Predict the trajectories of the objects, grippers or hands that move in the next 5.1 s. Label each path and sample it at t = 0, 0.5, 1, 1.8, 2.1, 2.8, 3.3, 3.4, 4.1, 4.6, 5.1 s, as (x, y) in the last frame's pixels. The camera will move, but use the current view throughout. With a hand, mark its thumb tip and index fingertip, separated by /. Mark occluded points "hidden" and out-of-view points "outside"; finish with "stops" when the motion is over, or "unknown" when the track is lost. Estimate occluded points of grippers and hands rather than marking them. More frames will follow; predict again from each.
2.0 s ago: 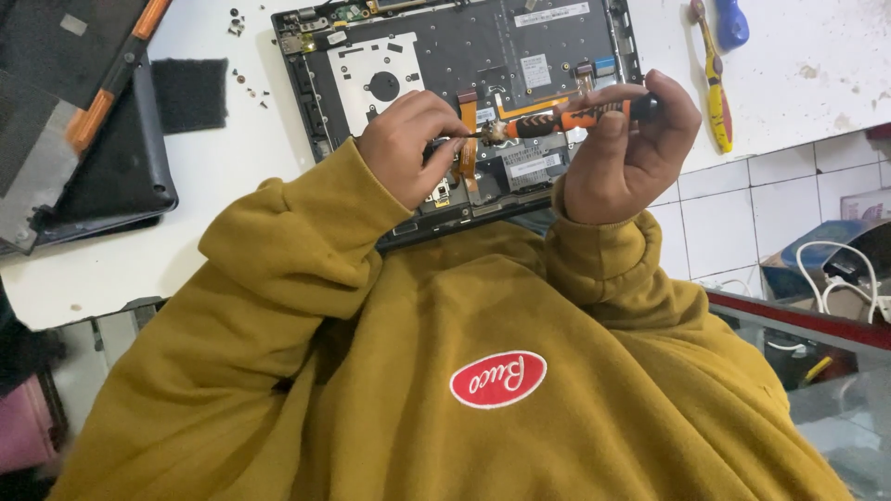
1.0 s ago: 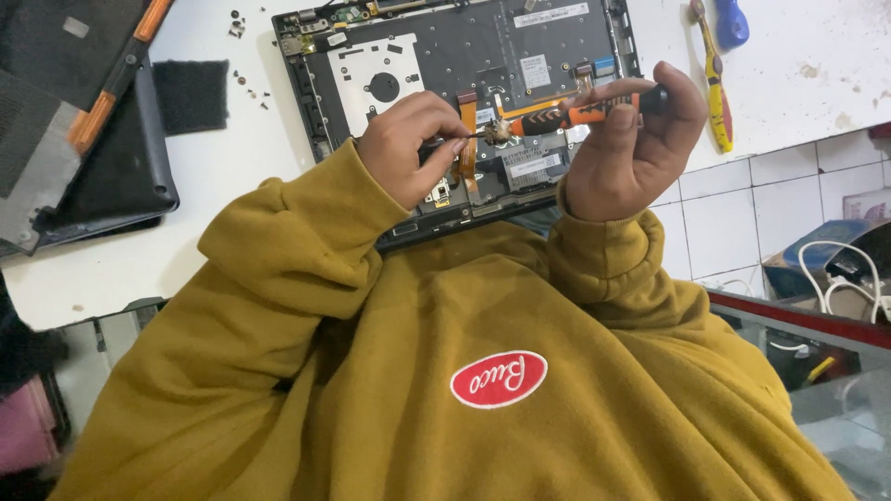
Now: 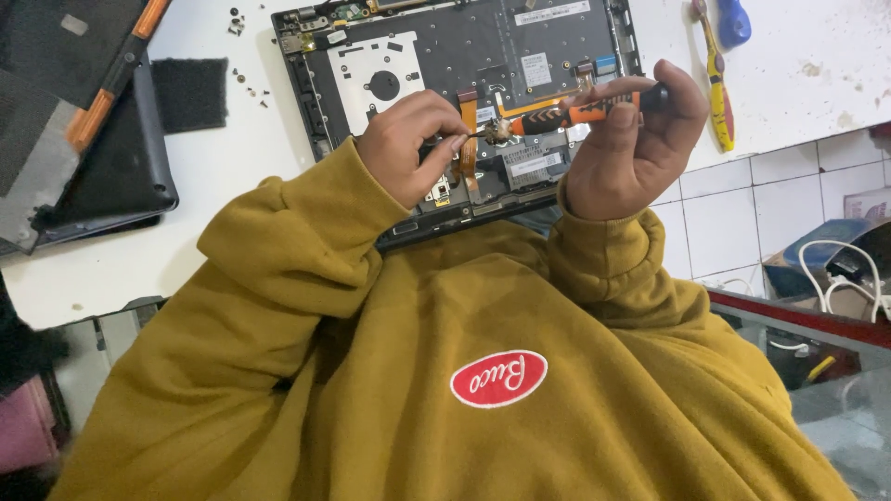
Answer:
right hand: (629, 103)/(660, 74) (628, 106)/(659, 78) (628, 106)/(657, 77) (627, 106)/(658, 76) (624, 105)/(656, 74) (621, 105)/(653, 76) (624, 94)/(652, 64) (622, 87)/(649, 58) (622, 78)/(640, 50) stops

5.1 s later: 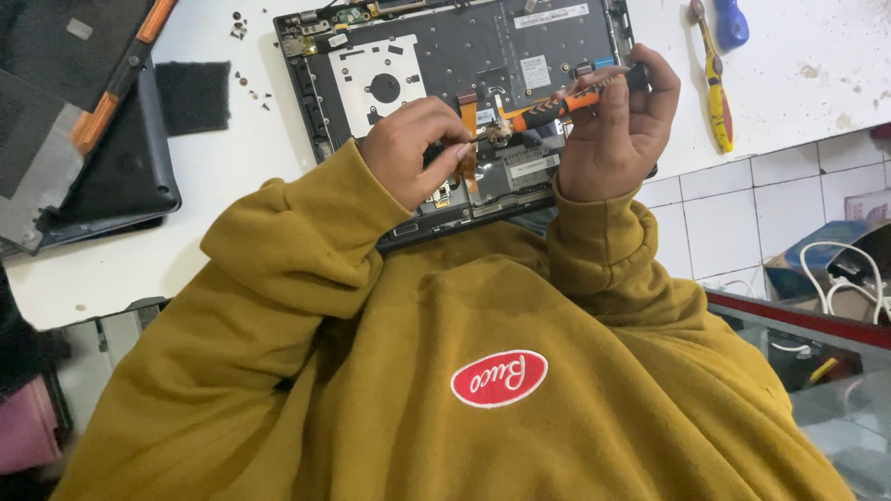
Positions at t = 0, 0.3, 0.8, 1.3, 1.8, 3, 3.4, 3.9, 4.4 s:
orange and black screwdriver: (562, 106) (562, 106) (564, 106) (564, 107) (564, 110) (576, 110) (647, 91) (636, 94) (628, 97)
right hand: (617, 82)/(636, 55) (619, 81)/(637, 54) (621, 85)/(641, 54) (619, 86)/(642, 58) (618, 95)/(644, 66) (630, 98)/(657, 70) (702, 78)/(748, 49) (679, 78)/(715, 47) (671, 80)/(704, 46)

